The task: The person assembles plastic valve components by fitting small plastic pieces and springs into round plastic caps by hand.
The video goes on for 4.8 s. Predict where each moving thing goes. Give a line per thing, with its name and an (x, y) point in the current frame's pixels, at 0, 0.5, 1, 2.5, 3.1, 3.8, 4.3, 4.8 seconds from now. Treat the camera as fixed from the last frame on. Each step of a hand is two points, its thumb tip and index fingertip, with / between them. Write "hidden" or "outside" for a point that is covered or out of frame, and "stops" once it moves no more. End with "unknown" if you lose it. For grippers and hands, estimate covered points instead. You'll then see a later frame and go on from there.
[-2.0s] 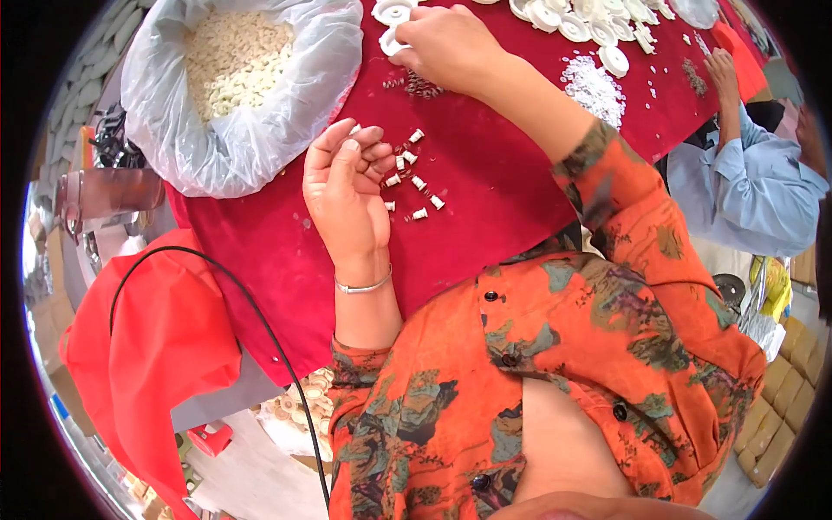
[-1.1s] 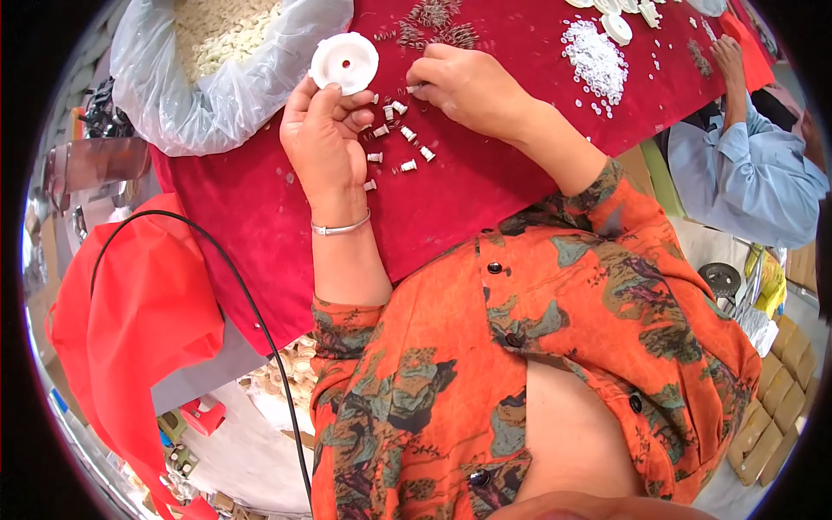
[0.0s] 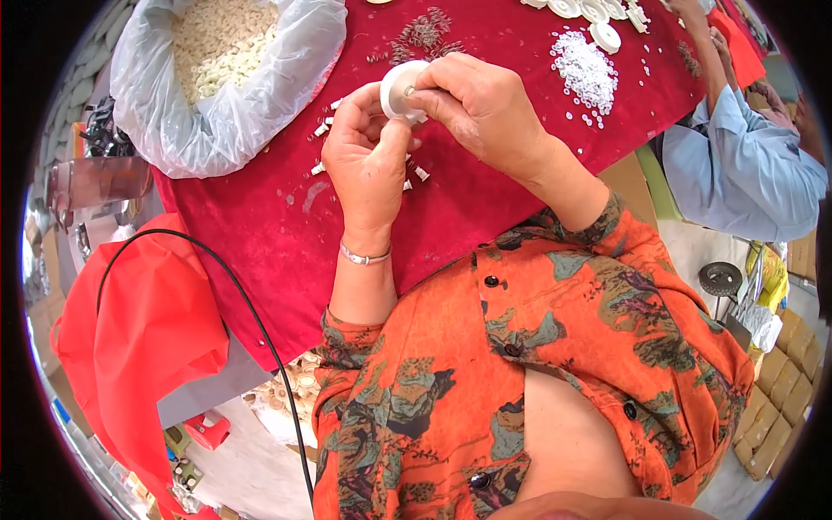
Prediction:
round white plastic cap: (406, 91) (413, 95) (423, 103) (421, 102) (421, 95) (420, 97) (420, 100) (431, 108)
small white pin with spring: (410, 91) (411, 98) (420, 104) (427, 108) (424, 99) (425, 100) (422, 104) (427, 109)
left hand: (401, 115)/(391, 86) (398, 122)/(394, 89) (404, 127)/(409, 94) (412, 124)/(403, 105) (414, 114)/(406, 104) (420, 118)/(411, 107) (417, 123)/(409, 109) (420, 126)/(416, 114)
right hand: (419, 97)/(427, 86) (416, 103)/(437, 72) (422, 114)/(439, 86) (437, 115)/(452, 77) (437, 111)/(446, 105) (432, 109)/(432, 100) (428, 109)/(447, 96) (436, 109)/(436, 97)

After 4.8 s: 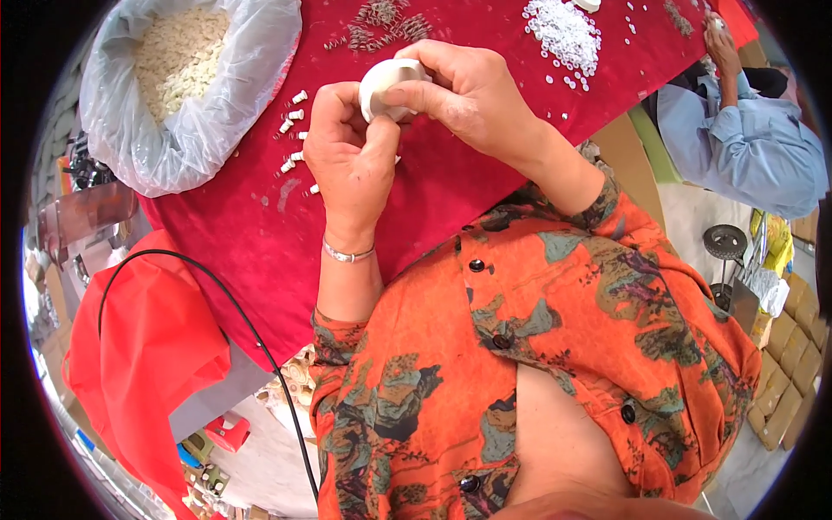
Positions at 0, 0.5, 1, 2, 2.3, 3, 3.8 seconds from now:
left hand: (382, 109)/(375, 97) (374, 97)/(381, 88) (374, 103)/(377, 84) (388, 105)/(387, 74) (394, 110)/(397, 77) (388, 109)/(390, 75) (378, 105)/(374, 72)
right hand: (395, 88)/(396, 76) (406, 95)/(404, 53) (394, 96)/(402, 83) (399, 96)/(422, 66) (406, 95)/(420, 83) (395, 101)/(412, 72) (403, 102)/(419, 77)

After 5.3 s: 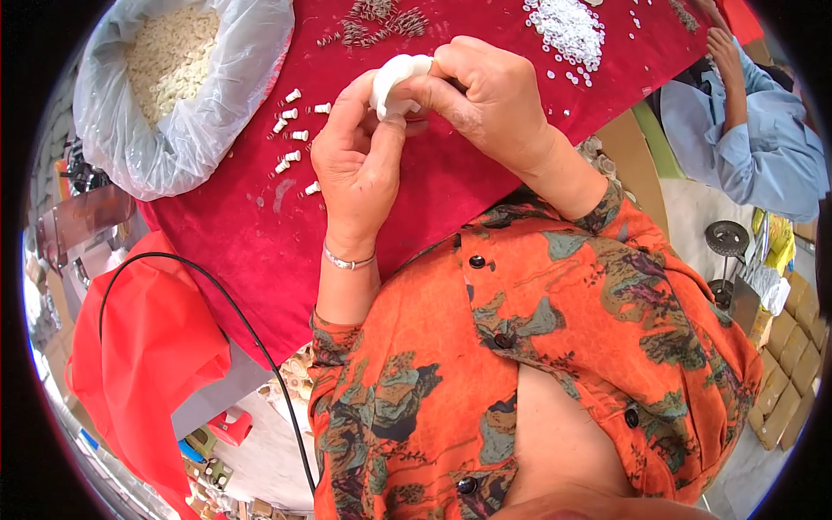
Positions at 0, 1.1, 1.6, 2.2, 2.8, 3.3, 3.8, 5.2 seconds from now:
round white plastic cap: (399, 84) (399, 112) (406, 108) (402, 99) (392, 98) (389, 94) (391, 109) hidden
left hand: (397, 108)/(391, 70) (374, 118)/(374, 82) (396, 117)/(381, 79) (386, 108)/(370, 73) (387, 101)/(369, 75) (393, 98)/(374, 71) (391, 108)/(380, 81) (303, 112)/(307, 89)
right hand: (407, 88)/(436, 85) (422, 118)/(402, 104) (523, 38)/(510, 18) (526, 25)/(525, 19) (416, 110)/(416, 104) (413, 105)/(421, 93) (417, 107)/(423, 95) outside

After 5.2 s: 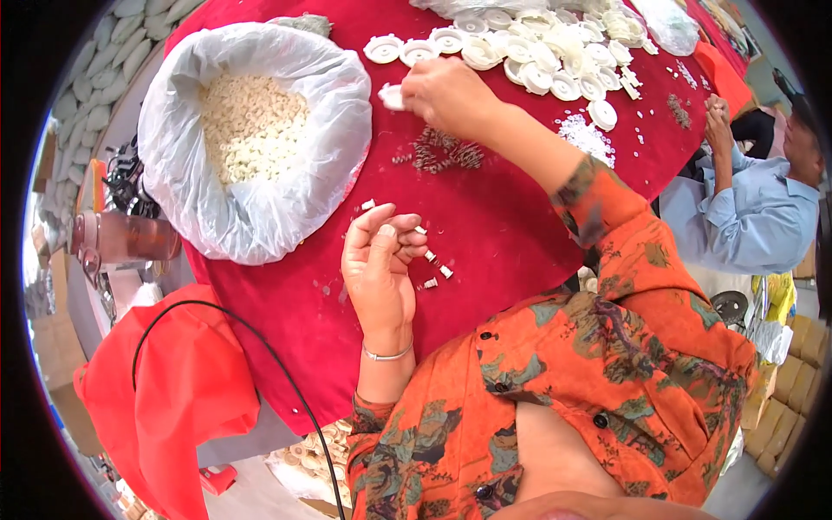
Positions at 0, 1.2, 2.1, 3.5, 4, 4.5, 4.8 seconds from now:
round white plastic cap: (393, 96) (452, 195) (452, 195) (452, 195) (449, 183) (358, 219) (378, 208)
round white plastic cap: (383, 49) (416, 76) (387, 104) stops
round white plastic cap: hidden hidden (495, 68) (508, 127) stops
left hand: (383, 225)/(385, 204) (423, 236)/(430, 216) (426, 237)/(434, 216) (406, 230)/(411, 208) (374, 216)/(372, 196) (343, 205)/(345, 190) (366, 212)/(367, 188)
right hand: (413, 108)/(413, 104) (420, 103)/(413, 80) (483, 81)/(487, 52) (527, 88)/(528, 71) (465, 202)/(462, 191) (452, 270)/(460, 250) (465, 267)/(471, 257)

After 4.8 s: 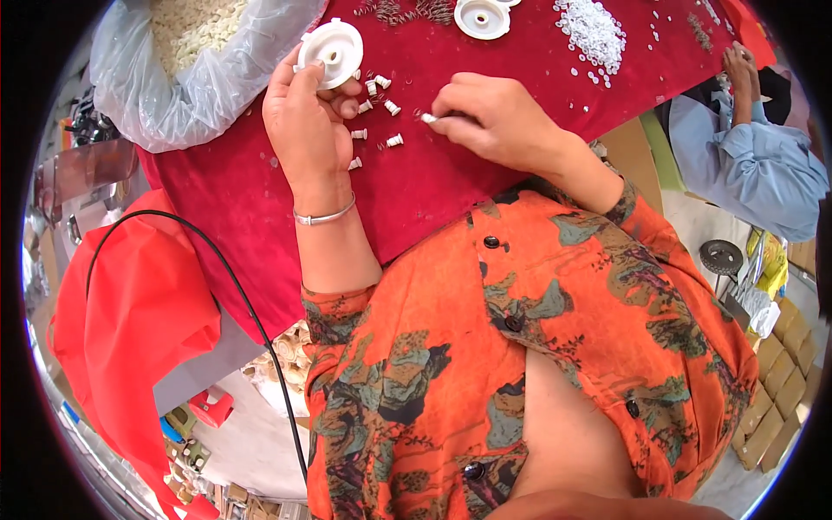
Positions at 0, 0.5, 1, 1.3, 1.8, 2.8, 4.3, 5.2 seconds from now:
round white plastic cap: (330, 55) (416, 49) (417, 51) (419, 51) (421, 56) (453, 81) (466, 75) (452, 73)
small white pin with spring: (426, 117) (428, 57) (423, 56) (421, 53) (419, 58) hidden hidden hidden
left hand: (316, 60)/(320, 38) (405, 65)/(403, 33) (406, 69)/(406, 35) (411, 74)/(411, 37) (409, 81)/(412, 40) (425, 76)/(437, 56) (448, 84)/(446, 49) (444, 76)/(441, 47)
right hand: (441, 125)/(448, 114) (444, 72)/(453, 64) (437, 70)/(444, 61) (433, 64)/(432, 56) (434, 59)/(446, 52) (468, 80)/(469, 68) (563, 54)/(562, 50) (477, 81)/(467, 65)

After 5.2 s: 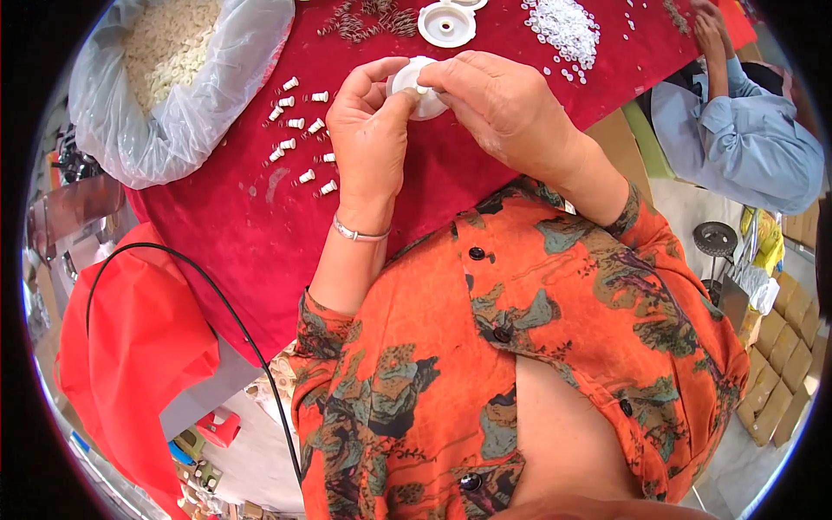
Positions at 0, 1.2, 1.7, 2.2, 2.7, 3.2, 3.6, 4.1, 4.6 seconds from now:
round white plastic cap: (419, 88) (413, 86) (419, 84) (423, 84) (501, 80) hidden hidden hidden hidden
round white plastic cap: (446, 23) (446, 23) (446, 23) (446, 23) (446, 23) (446, 23) (446, 23) (444, 25) (413, 86)
small white pin with spring: hidden hidden hidden hidden hidden (358, 127) (348, 99) (438, 90) (438, 90)
left hand: (411, 91)/(406, 61) (417, 86)/(412, 59) (412, 84)/(408, 57) (414, 90)/(407, 55) (415, 88)/(420, 58) (245, 91)/(243, 66) (273, 90)/(273, 71) (337, 79)/(344, 63) (381, 77)/(375, 59)
right hand: (443, 95)/(430, 80) (436, 88)/(434, 70) (434, 83)/(440, 42) (428, 82)/(442, 64) (523, 64)/(507, 64) (542, 108)/(544, 95) (359, 104)/(358, 93) (457, 34)/(477, 25) (419, 65)/(422, 56)

